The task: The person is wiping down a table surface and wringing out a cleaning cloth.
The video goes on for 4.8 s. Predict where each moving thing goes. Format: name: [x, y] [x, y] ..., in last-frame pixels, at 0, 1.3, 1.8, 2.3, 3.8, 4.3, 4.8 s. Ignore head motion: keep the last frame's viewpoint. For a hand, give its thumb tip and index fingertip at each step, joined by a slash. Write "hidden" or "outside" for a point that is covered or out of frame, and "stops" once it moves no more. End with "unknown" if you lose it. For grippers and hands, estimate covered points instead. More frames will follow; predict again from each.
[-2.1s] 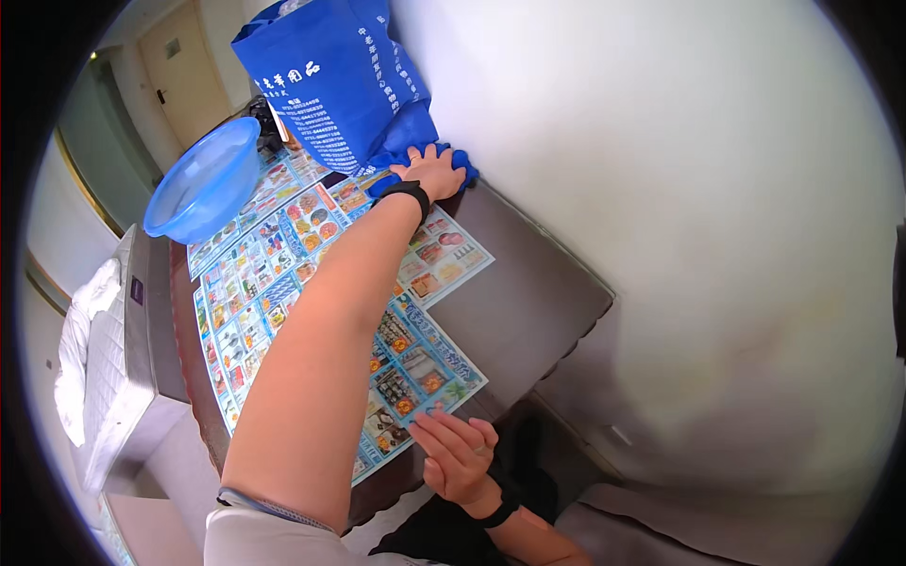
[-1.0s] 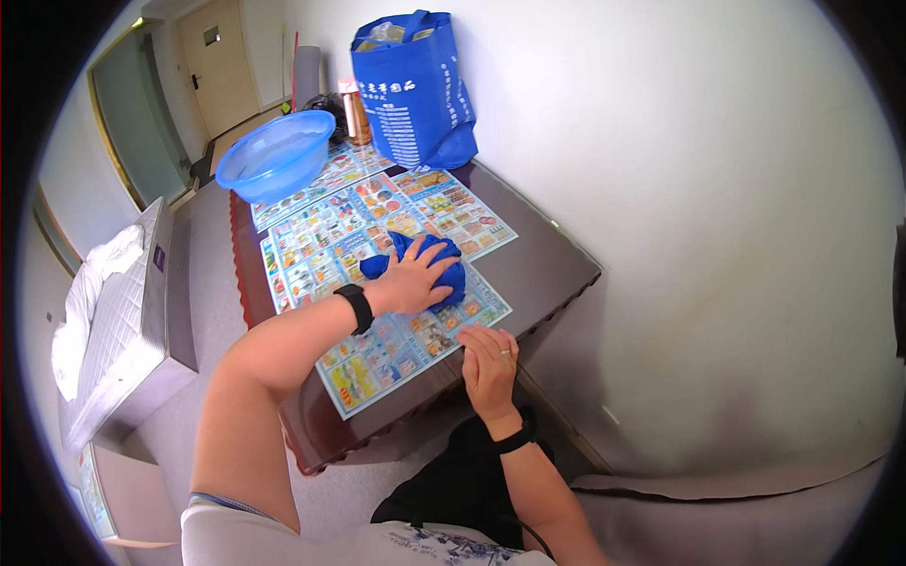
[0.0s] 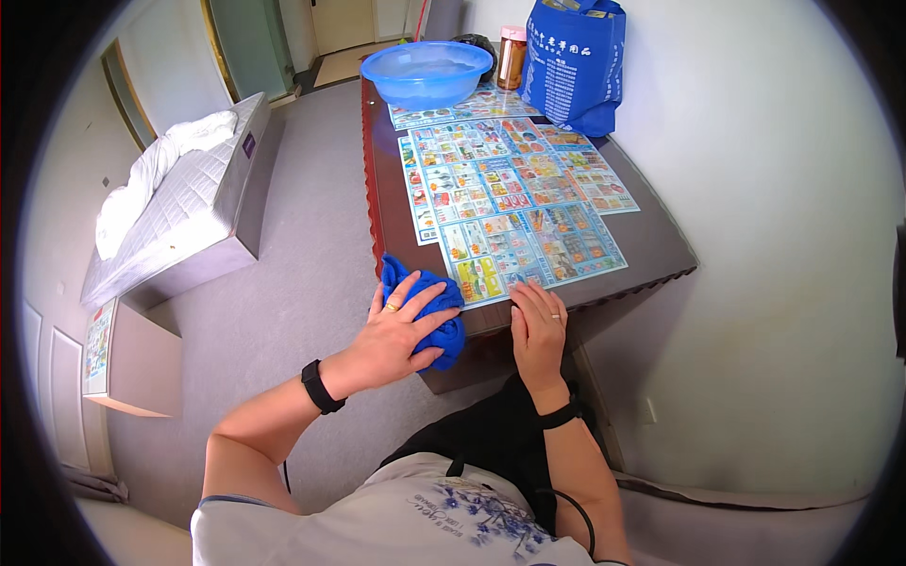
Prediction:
blue cleaning cloth: [425, 308] [388, 165] [391, 175] [428, 246] [447, 153] [445, 159] [499, 243]
left hand: [439, 356]/[457, 317] [410, 175]/[405, 153] [412, 186]/[407, 162] [453, 277]/[468, 241] [473, 170]/[467, 147] [472, 176]/[464, 152] [518, 283]/[536, 247]

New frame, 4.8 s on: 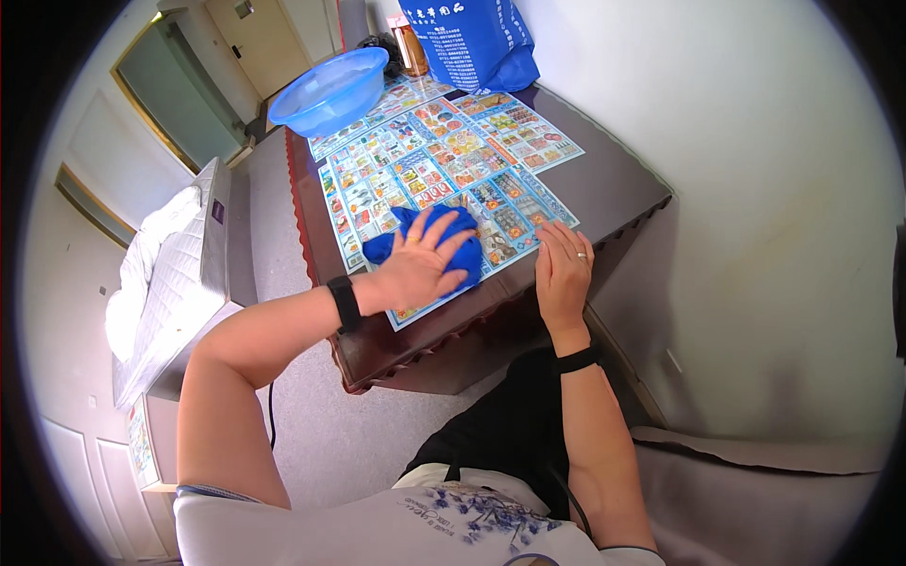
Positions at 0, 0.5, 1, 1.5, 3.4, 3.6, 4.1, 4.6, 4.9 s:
blue cleaning cloth: [432, 245] [467, 263] [437, 170] [412, 137] [466, 143] [445, 129] [445, 126] [532, 208] [553, 222]
left hand: [465, 279]/[474, 235] [499, 298]/[514, 257] [469, 185]/[467, 159] [440, 141]/[425, 126] [494, 153]/[487, 133] [474, 135]/[463, 119] [473, 133]/[459, 117] [562, 234]/[568, 199] [583, 257]/[594, 220]
right hand: [549, 245]/[547, 233] [549, 248]/[546, 235] [548, 253]/[546, 238] [546, 259]/[543, 243] [487, 306]/[488, 286] [477, 313]/[474, 292] [477, 313]/[469, 288] [473, 306]/[471, 281] [472, 306]/[468, 282]

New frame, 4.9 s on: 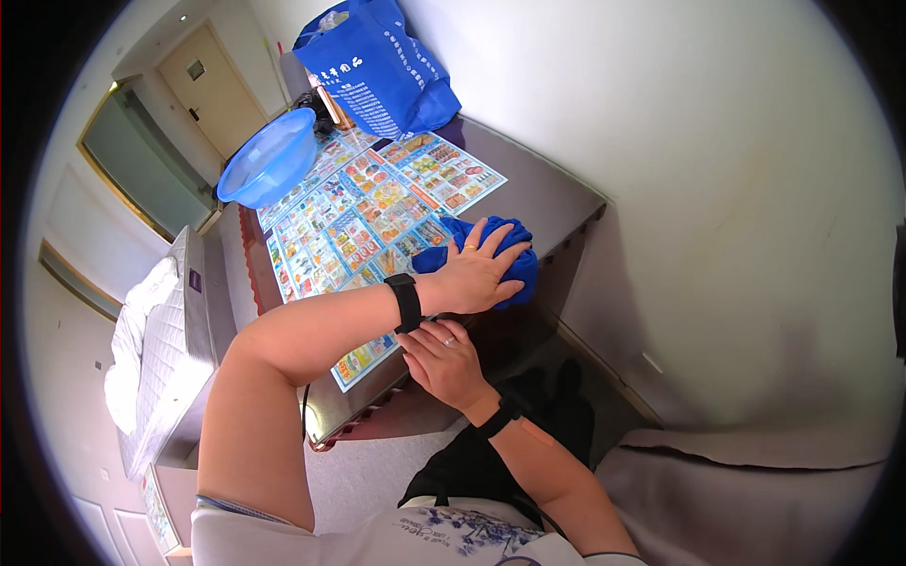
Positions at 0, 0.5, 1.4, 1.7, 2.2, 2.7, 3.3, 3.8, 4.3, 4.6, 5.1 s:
blue cleaning cloth: [484, 259] [460, 200] [410, 161] [465, 197] [521, 231] [481, 162] [444, 144] [493, 205] [564, 209] [560, 191] [458, 138]
left hand: [520, 289]/[527, 247] [493, 212]/[493, 185] [439, 164]/[426, 148] [497, 210]/[493, 180] [553, 262]/[563, 224] [511, 173]/[507, 148] [470, 146]/[458, 131] [520, 229]/[528, 197] [593, 235]/[606, 207] [585, 210]/[593, 188] [475, 146]/[474, 131]
right hand: [414, 357]/[405, 335] [415, 360]/[407, 337] [415, 370]/[406, 344] [414, 365]/[405, 340] [429, 343]/[426, 320] [460, 315]/[456, 294] [463, 319]/[459, 296] [465, 311]/[459, 292] [459, 314]/[456, 291] [461, 317]/[456, 293] [459, 322]/[450, 301]

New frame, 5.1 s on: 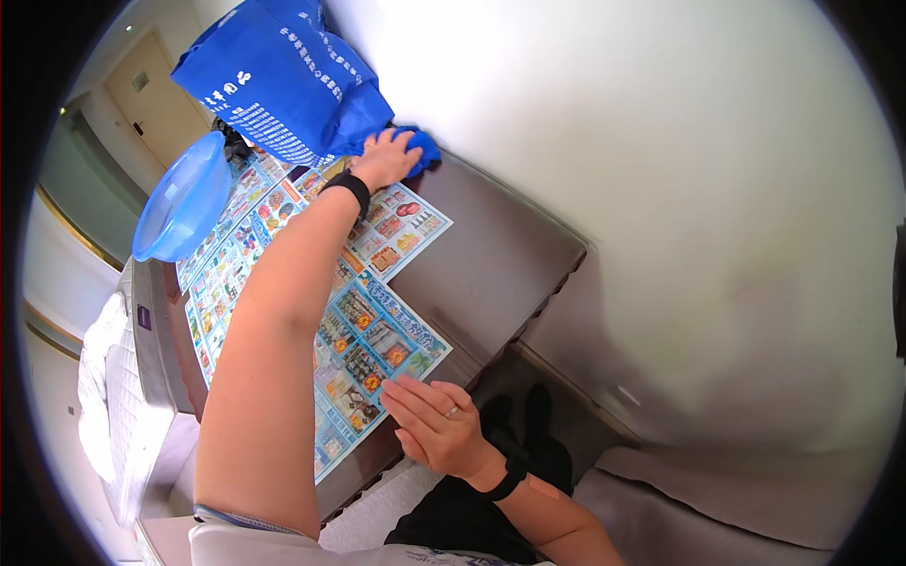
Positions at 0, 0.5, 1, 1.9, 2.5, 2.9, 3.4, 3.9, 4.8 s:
blue cleaning cloth: [401, 151] [395, 160] [502, 236] [314, 478] [344, 504] [324, 533] [331, 517] [346, 524] [384, 499]
left hand: [421, 161]/[420, 141] [425, 170]/[418, 146] [549, 258]/[544, 215] [351, 507]/[364, 480] [369, 537]/[362, 525] [342, 550]/[322, 541] [337, 527]/[322, 524] [367, 546]/[354, 542] [407, 532]/[381, 515]
right hand: [407, 425]/[393, 397] [404, 426]/[391, 398] [426, 447]/[419, 438] [360, 517]/[359, 487] [366, 497]/[367, 478] [337, 535]/[335, 515] [336, 526]/[337, 506] [361, 534]/[359, 500] [398, 503]/[419, 465]

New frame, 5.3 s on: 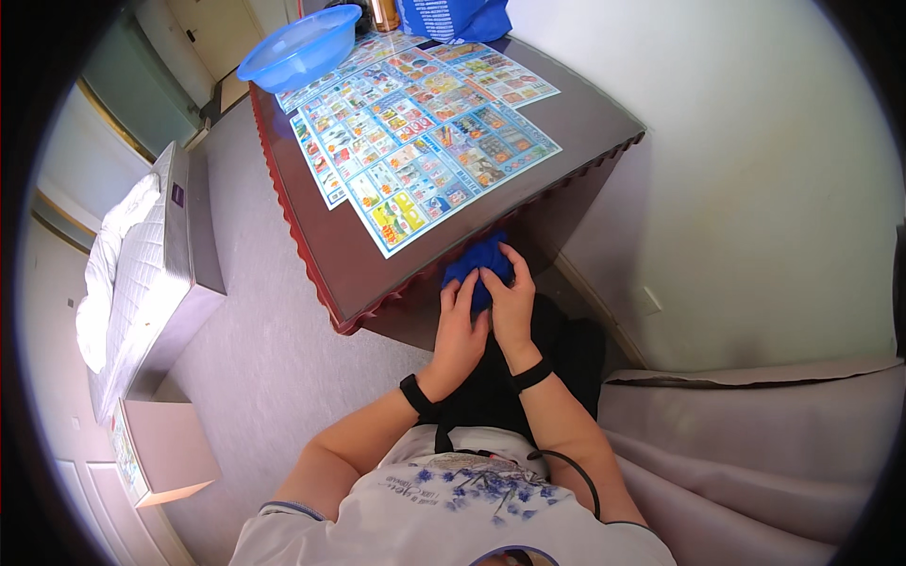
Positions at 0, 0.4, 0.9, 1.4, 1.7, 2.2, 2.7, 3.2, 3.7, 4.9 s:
blue cleaning cloth: [478, 269] [520, 227] [525, 241] [539, 218] [568, 209] [560, 210] [591, 181] [613, 167] [619, 172] [558, 206]
left hand: [488, 312]/[479, 271] [517, 292]/[517, 248] [526, 292]/[527, 250] [534, 276]/[535, 234] [558, 272]/[565, 228] [557, 264]/[561, 223] [577, 238]/[585, 198] [598, 229]/[608, 189] [607, 230]/[617, 191] [538, 266]/[527, 236]
right hand: [490, 270]/[507, 243] [531, 237]/[551, 209] [541, 239]/[552, 222] [544, 222]/[561, 207] [583, 210]/[591, 195] [570, 211]/[578, 198] [593, 184]/[604, 173] [623, 169]/[629, 158] [632, 171]/[636, 162] [566, 210]/[573, 197]

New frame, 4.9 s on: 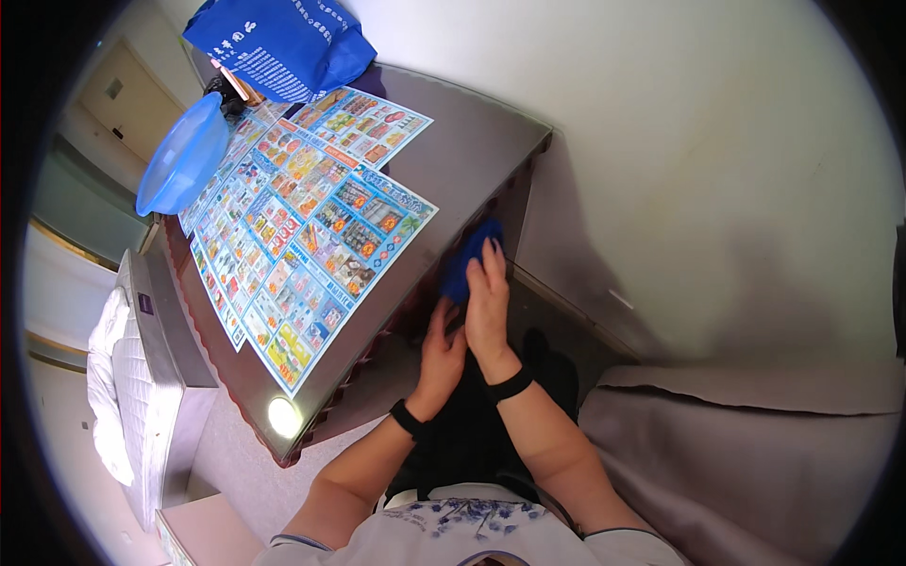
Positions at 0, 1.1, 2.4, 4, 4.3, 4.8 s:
blue cleaning cloth: [471, 259] [430, 306] [424, 335] [433, 344] [428, 341] [510, 238]
left hand: [469, 328]/[451, 296] [424, 337]/[434, 323] [426, 366]/[428, 352] [432, 374]/[432, 370] [430, 376]/[432, 367] [477, 336]/[473, 328]
right hand: [479, 264]/[488, 240] [430, 316]/[452, 286] [415, 347]/[445, 325] [445, 332]/[440, 330] [444, 325]/[437, 322] [523, 228]/[524, 225]

